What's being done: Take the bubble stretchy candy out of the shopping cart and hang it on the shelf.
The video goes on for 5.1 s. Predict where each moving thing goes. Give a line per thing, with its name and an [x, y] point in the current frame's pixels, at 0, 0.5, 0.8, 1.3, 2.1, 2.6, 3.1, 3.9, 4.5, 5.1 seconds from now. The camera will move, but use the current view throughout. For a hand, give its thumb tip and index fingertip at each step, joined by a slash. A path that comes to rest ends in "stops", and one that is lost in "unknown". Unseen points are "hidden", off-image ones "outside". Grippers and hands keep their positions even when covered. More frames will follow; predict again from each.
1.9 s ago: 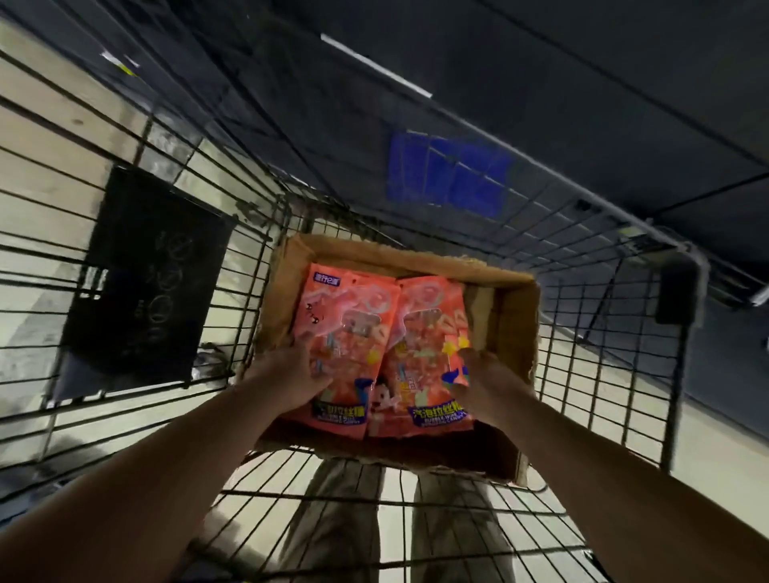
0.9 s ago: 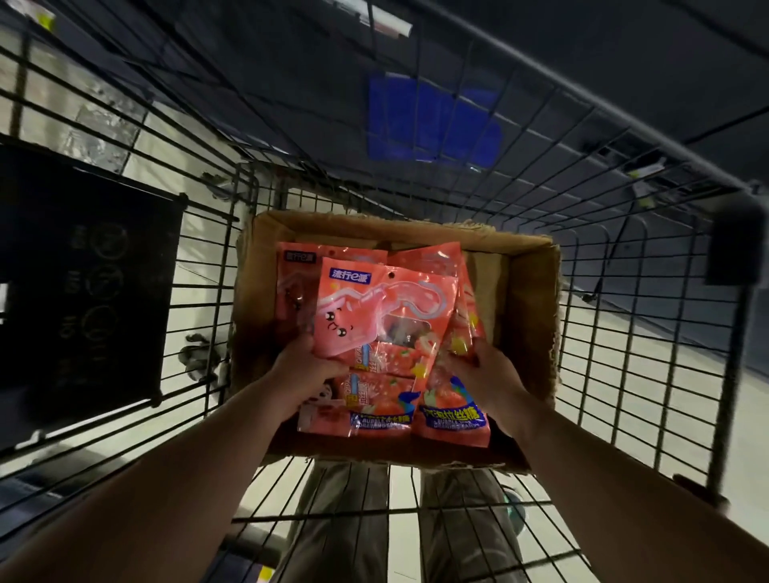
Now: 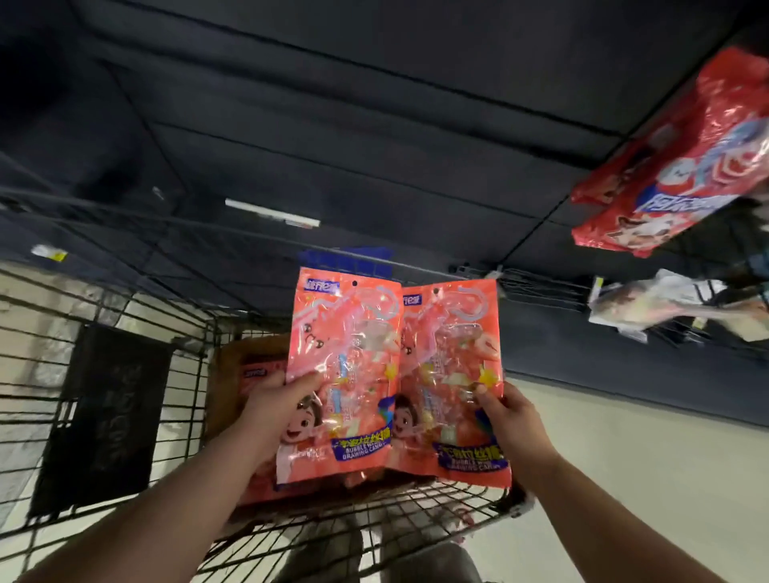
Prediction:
pink bubble candy bag: [341, 375] [515, 379] [705, 453] outside outside [754, 308] [736, 306] [719, 305] outside outside
pink bubble candy bag: [449, 380] [738, 482] outside outside outside outside outside outside outside outside
left hand: [326, 372]/[319, 371] [538, 381]/[522, 382] outside outside outside outside outside outside outside outside
right hand: [475, 383]/[470, 387] [742, 483]/[727, 479] outside outside outside outside outside outside outside outside

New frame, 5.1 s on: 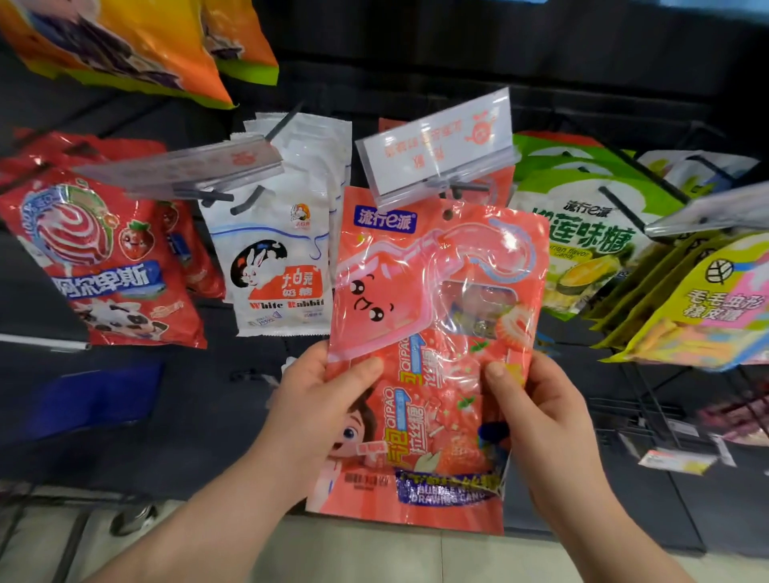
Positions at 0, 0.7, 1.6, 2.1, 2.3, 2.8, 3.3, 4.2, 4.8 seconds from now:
pink bubble candy bag: [430, 358] [431, 306] [421, 259] stops
left hand: [379, 364]/[376, 351] [396, 290]/[390, 294] [427, 327]/[397, 279] [222, 512]/[178, 406] outside unknown
right hand: [484, 363]/[476, 363] [474, 285]/[472, 298] [457, 343]/[470, 294] [328, 462]/[321, 373] outside/[99, 472] unknown

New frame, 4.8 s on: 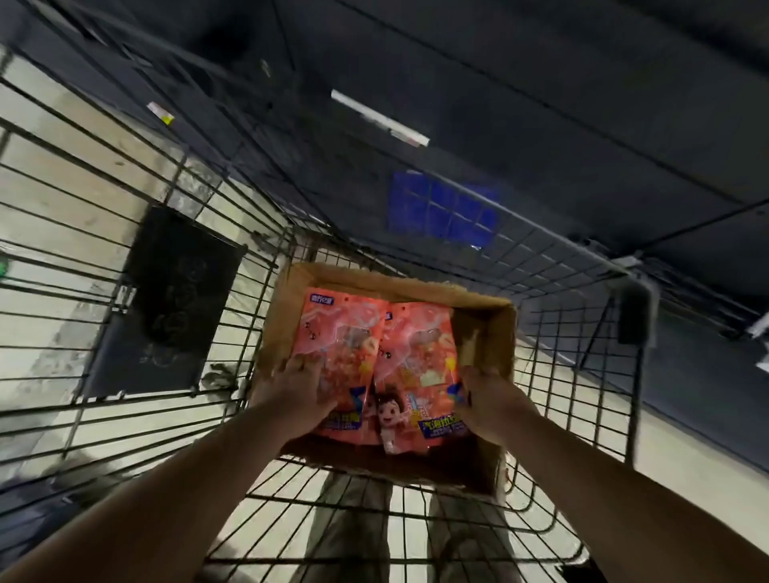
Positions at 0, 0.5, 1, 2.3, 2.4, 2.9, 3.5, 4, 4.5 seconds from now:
pink bubble candy bag: [339, 358] [339, 358] [356, 363] [409, 361] [442, 368] [755, 557] outside outside outside
pink bubble candy bag: [417, 373] [417, 373] [433, 373] [583, 415] [637, 448] outside hidden hidden hidden
left hand: [341, 391]/[323, 347] [342, 376]/[306, 338] [344, 373]/[314, 352] [390, 358]/[375, 355] [411, 367]/[410, 369] [715, 523]/[678, 490] outside outside outside
right hand: [453, 402]/[456, 372] [435, 393]/[454, 356] [437, 388]/[457, 381] [576, 433]/[590, 423] [618, 459]/[640, 452] outside unknown

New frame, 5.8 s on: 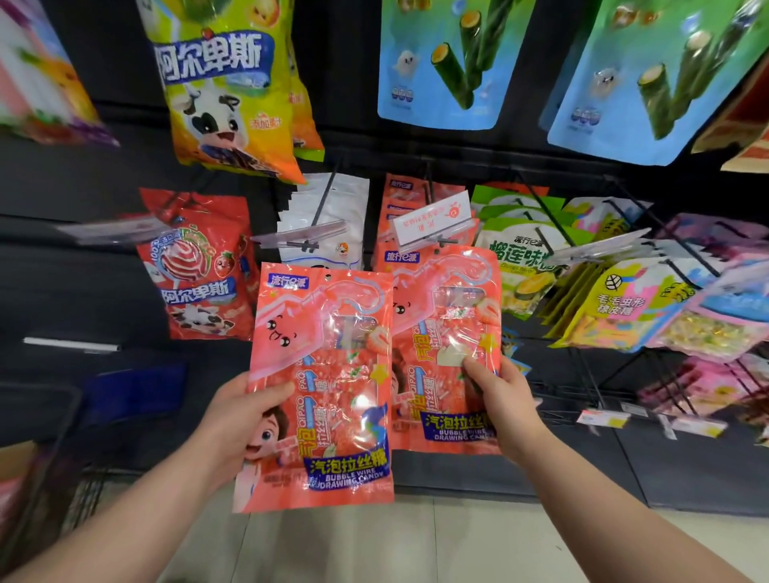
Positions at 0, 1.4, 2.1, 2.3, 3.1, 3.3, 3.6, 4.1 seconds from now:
pink bubble candy bag: [320, 385] [417, 368] [435, 344] [431, 344] [428, 289] [426, 282] [428, 270] [428, 270]
pink bubble candy bag: [443, 349] [456, 239] [456, 239] [456, 239] hidden hidden hidden hidden
left hand: [297, 385]/[297, 378] [382, 385]/[391, 373] [405, 353]/[400, 343] [402, 352]/[398, 344] [408, 300]/[394, 301] [403, 300]/[390, 298] [409, 303]/[390, 295] [377, 371]/[353, 322]
right hand: [462, 354]/[461, 349] [461, 370]/[439, 383] [462, 361]/[458, 359] [461, 360]/[458, 362] [446, 301]/[448, 307] [445, 301]/[450, 314] [443, 313]/[458, 303] [411, 366]/[409, 324]

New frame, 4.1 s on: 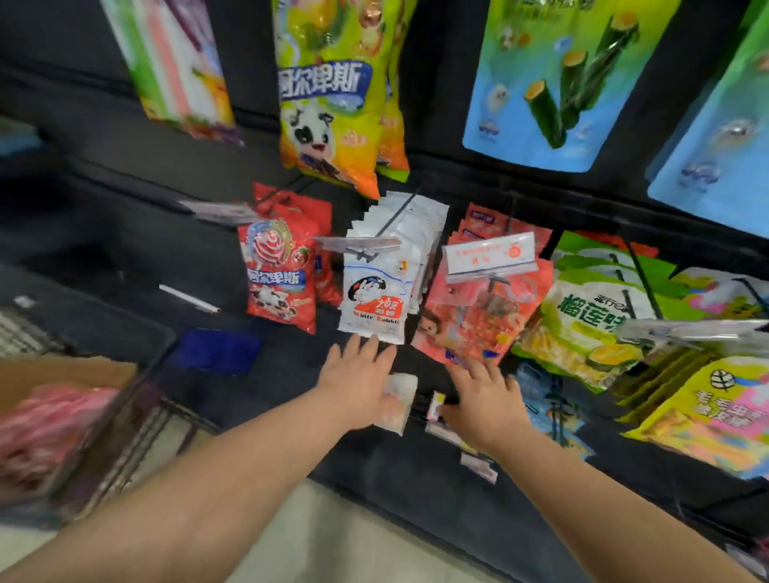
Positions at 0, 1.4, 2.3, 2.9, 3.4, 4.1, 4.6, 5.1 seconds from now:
pink bubble candy bag: hidden [8, 424] [8, 424] [8, 424] [8, 424] [17, 442] outside outside
pink bubble candy bag: hidden [53, 433] [53, 433] [53, 433] [53, 433] [68, 436] [46, 428] [10, 380]
left hand: [400, 393]/[391, 338] outside outside outside outside [1, 454]/[2, 450] outside outside
right hand: [436, 399]/[447, 356] outside outside/[6, 375] [11, 423]/[42, 409] [47, 448]/[79, 436] [80, 444]/[84, 450] [52, 440]/[63, 436] [22, 396]/[25, 390]

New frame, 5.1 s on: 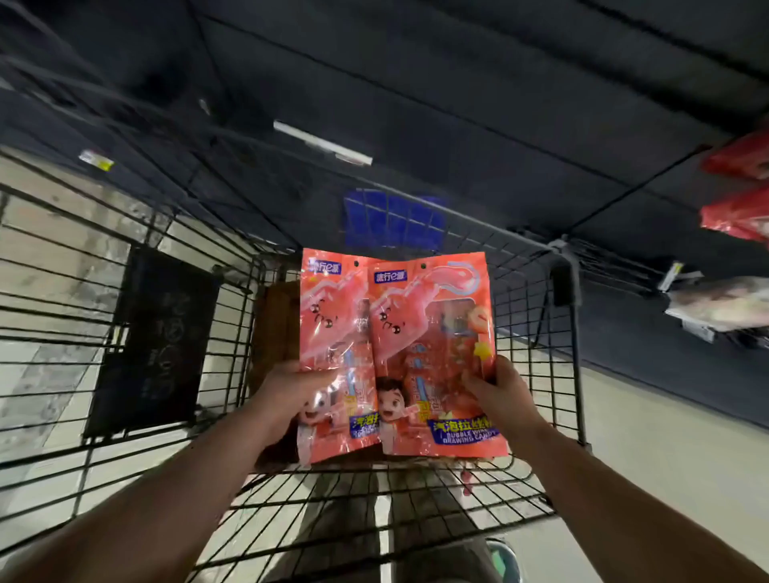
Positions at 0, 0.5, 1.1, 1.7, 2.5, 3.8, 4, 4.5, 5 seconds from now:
pink bubble candy bag: [339, 356] [489, 319] outside outside outside outside outside outside outside
pink bubble candy bag: [435, 356] [654, 386] outside outside outside outside outside outside outside
left hand: [339, 372]/[337, 376] [475, 346]/[469, 340] outside outside outside outside outside outside outside
right hand: [461, 375]/[467, 369] [655, 416]/[662, 406] outside outside outside outside outside outside outside

